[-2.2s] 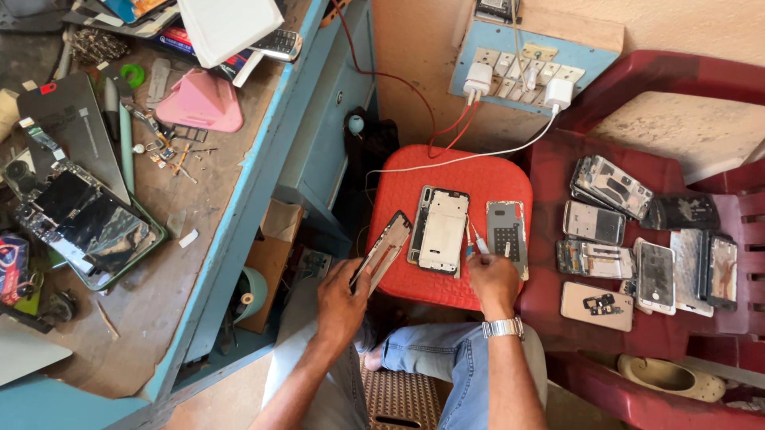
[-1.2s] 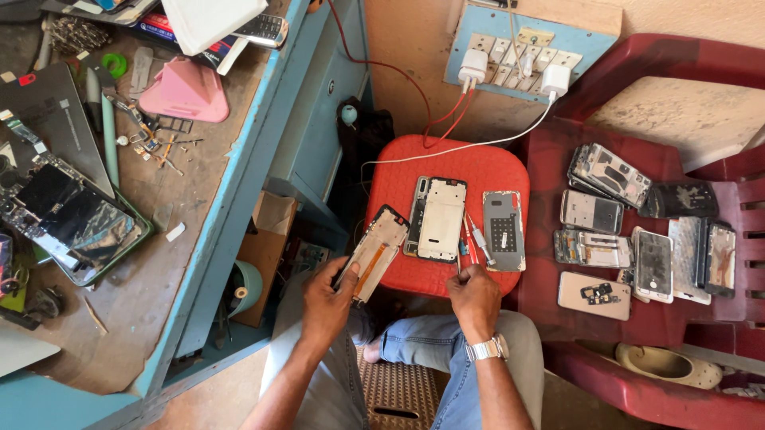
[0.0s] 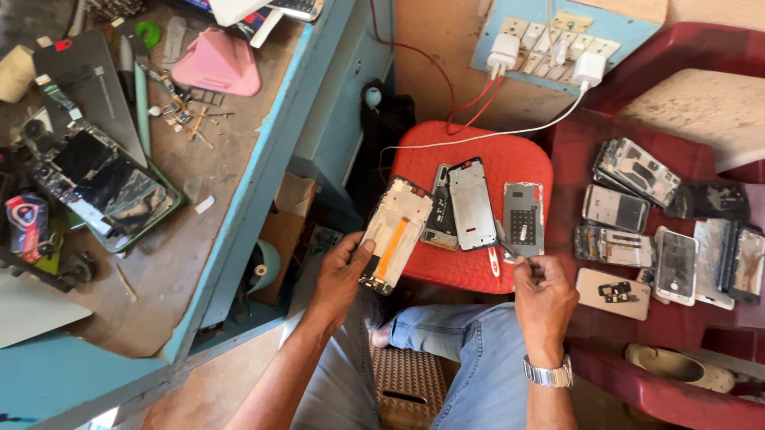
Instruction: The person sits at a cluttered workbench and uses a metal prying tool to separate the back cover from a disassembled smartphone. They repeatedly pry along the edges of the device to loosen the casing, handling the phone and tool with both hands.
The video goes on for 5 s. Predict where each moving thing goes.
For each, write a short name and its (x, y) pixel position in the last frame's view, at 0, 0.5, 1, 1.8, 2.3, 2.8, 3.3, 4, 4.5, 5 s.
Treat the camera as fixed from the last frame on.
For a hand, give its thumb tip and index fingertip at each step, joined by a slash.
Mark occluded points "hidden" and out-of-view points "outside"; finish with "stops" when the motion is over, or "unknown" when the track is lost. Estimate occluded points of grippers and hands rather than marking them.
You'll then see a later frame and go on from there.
phone body with orange flex cable: (394, 236) (393, 241) (403, 245) (480, 362) stops
flat metal prying blade: (514, 256) (496, 258) (523, 266) (573, 415) (547, 423) outside (526, 428) (526, 426) outside (525, 427)
left hand: (370, 242)/(381, 237) (375, 249)/(381, 242) (385, 257)/(386, 246) (446, 367)/(463, 353) (445, 369)/(462, 354) (451, 369)/(462, 351) stops
right hand: (519, 260)/(524, 267) (496, 267)/(505, 265) (566, 296)/(564, 289) (593, 419)/(585, 406) (532, 405)/(532, 396) (506, 407)/(517, 392) (501, 392)/(510, 378) (502, 392)/(510, 377) (507, 393)/(514, 380) (498, 393)/(509, 377)

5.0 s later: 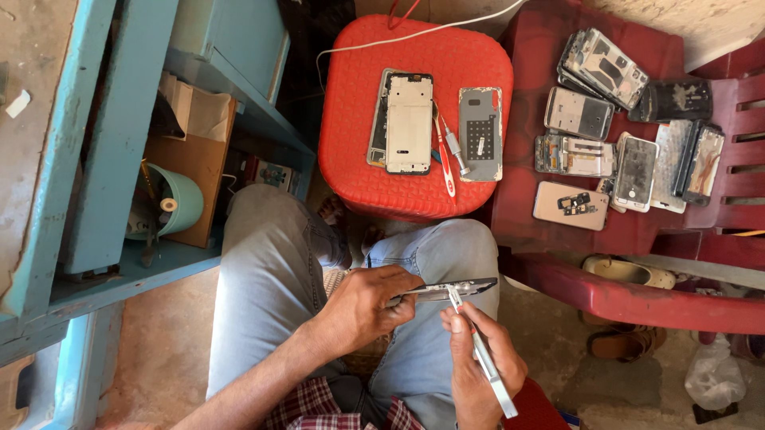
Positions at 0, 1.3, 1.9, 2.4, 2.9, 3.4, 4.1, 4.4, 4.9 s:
flat metal prying blade: (482, 351) (489, 366) (492, 361) (492, 359) (496, 356) (489, 360) (493, 350) (487, 348) (489, 343)
right hand: (456, 319)/(468, 303) (457, 334)/(466, 314) (457, 334)/(465, 313) (458, 332)/(464, 315) (460, 328)/(464, 312) (456, 330)/(465, 313) (463, 324)/(462, 309) (461, 322)/(460, 307) (466, 319)/(465, 303)

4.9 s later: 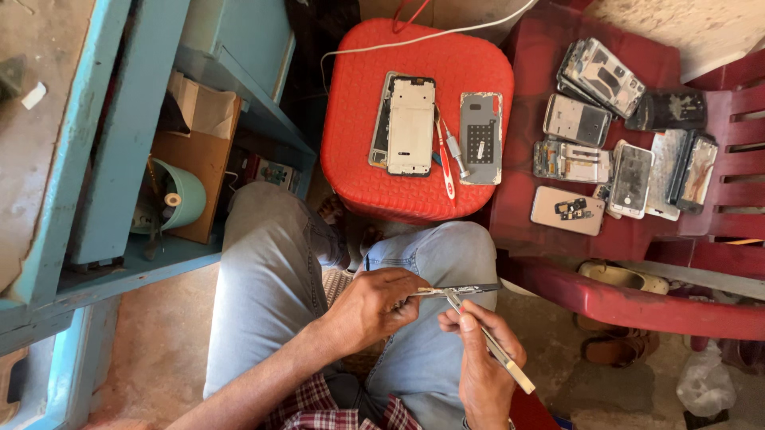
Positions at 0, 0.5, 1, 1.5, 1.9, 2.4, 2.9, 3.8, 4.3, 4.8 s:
phone body with orange flex cable: (443, 290) (443, 287) (436, 280) (435, 244) (429, 184) (349, 119) (367, 117) (373, 116) (373, 138) (420, 173)
flat metal prying blade: (490, 343) (486, 321) (449, 315) (452, 276) (455, 190) (473, 190) (451, 192) (448, 181) (454, 189) (489, 237)
left hand: (414, 305)/(425, 288) (413, 301)/(423, 283) (410, 300)/(417, 279) (413, 264)/(418, 244) (402, 206)/(405, 191) (334, 120)/(330, 105) (358, 129)/(339, 109) (351, 139)/(342, 137) (339, 174)/(345, 174) (369, 219)/(384, 214)
right hand: (468, 319)/(466, 303) (477, 305)/(474, 294) (434, 289)/(441, 280) (436, 251)/(444, 242) (435, 182)/(437, 183) (448, 186)/(444, 188) (426, 194)/(423, 195) (436, 187)/(435, 187) (426, 199)/(425, 197) (450, 235)/(446, 224)

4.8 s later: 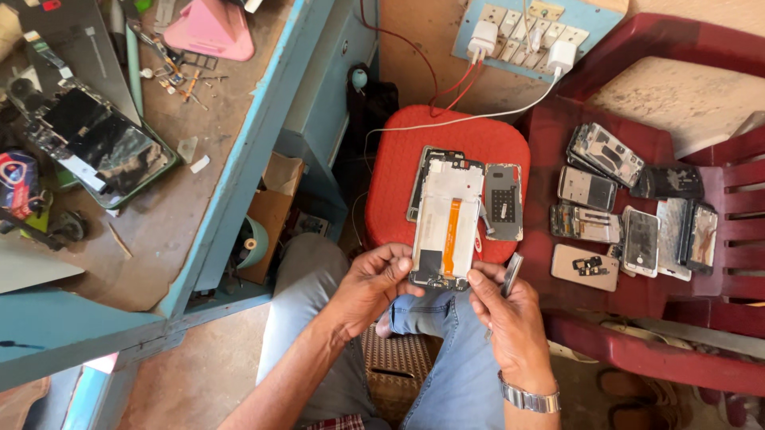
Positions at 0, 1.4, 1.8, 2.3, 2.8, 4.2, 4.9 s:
phone body with orange flex cable: (447, 223) (395, 221) (389, 219) (382, 219) (401, 209) (430, 209) (422, 213)
flat metal prying blade: (510, 276) (496, 163) (496, 169) (493, 178) stops
small grey screwdriver: (484, 215) (484, 215) (484, 215) (480, 209) (497, 237) (434, 265) hidden
left hand: (405, 261)/(417, 257) (383, 244)/(390, 236) (379, 241)/(386, 235) (371, 240)/(376, 223) (385, 234)/(391, 196) (410, 220)/(430, 204) (406, 218)/(424, 206)
right hand: (474, 277)/(469, 268) (500, 172)/(502, 166) (500, 189)/(499, 172) (475, 211)/(487, 211) (502, 240)/(494, 238) (428, 272)/(431, 257) (414, 262)/(430, 251)

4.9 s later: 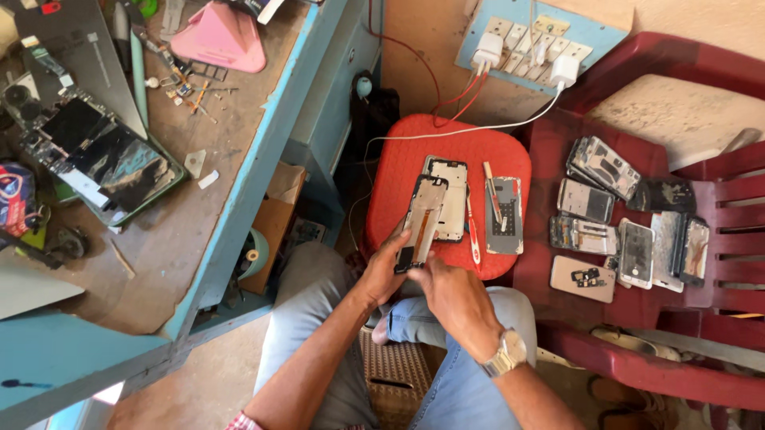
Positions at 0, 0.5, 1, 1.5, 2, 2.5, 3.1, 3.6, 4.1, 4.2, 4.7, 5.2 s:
phone body with orange flex cable: (421, 225) (420, 217) (419, 214) (417, 215) (410, 210) (365, 193) (364, 190) (375, 194) (397, 209) stops
small grey screwdriver: hidden hidden hidden hidden (435, 265) (423, 226) (430, 219) (436, 213) (413, 271) (412, 272) (418, 267) (420, 272)
left hand: (405, 230)/(423, 217) (406, 224)/(421, 207) (403, 224)/(420, 207) (403, 224)/(417, 206) (391, 216)/(417, 207) (349, 203)/(368, 184) (346, 198)/(366, 180) (354, 199)/(384, 186) (375, 214)/(409, 210) stops
right hand: (413, 276)/(430, 265) (418, 272)/(426, 254) (417, 267)/(420, 253) (414, 266)/(423, 247) (426, 267)/(430, 254) (420, 229)/(423, 218) (407, 211)/(405, 195) (428, 212)/(429, 199) (396, 265)/(399, 245) (395, 266)/(399, 247) (396, 264)/(403, 247) (397, 269)/(403, 254)

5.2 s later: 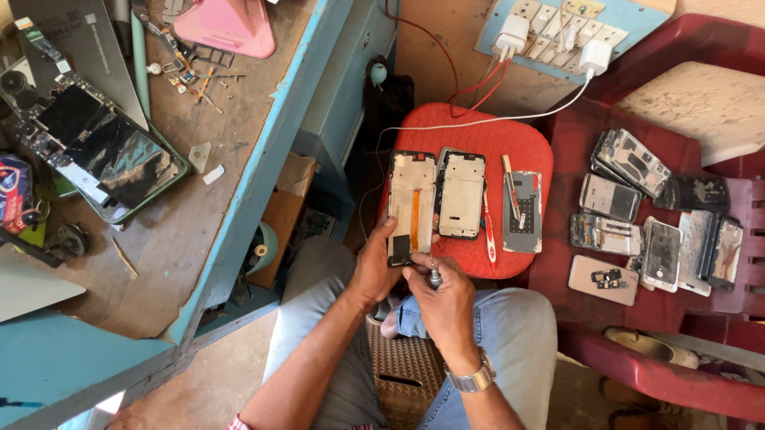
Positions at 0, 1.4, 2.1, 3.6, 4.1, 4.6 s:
phone body with orange flex cable: (411, 209) (414, 216) (419, 223) stops
small grey screwdriver: (433, 276) (451, 280) (444, 285) (442, 293) (443, 293) (426, 292)
left hand: (388, 220)/(419, 210) (391, 216)/(429, 212) (398, 221)/(434, 215) (398, 224)/(433, 221) stops
right hand: (408, 272)/(415, 257) (428, 279)/(437, 253) (425, 271)/(430, 256) (421, 284)/(427, 266) (424, 279)/(428, 265) (408, 283)/(413, 262)

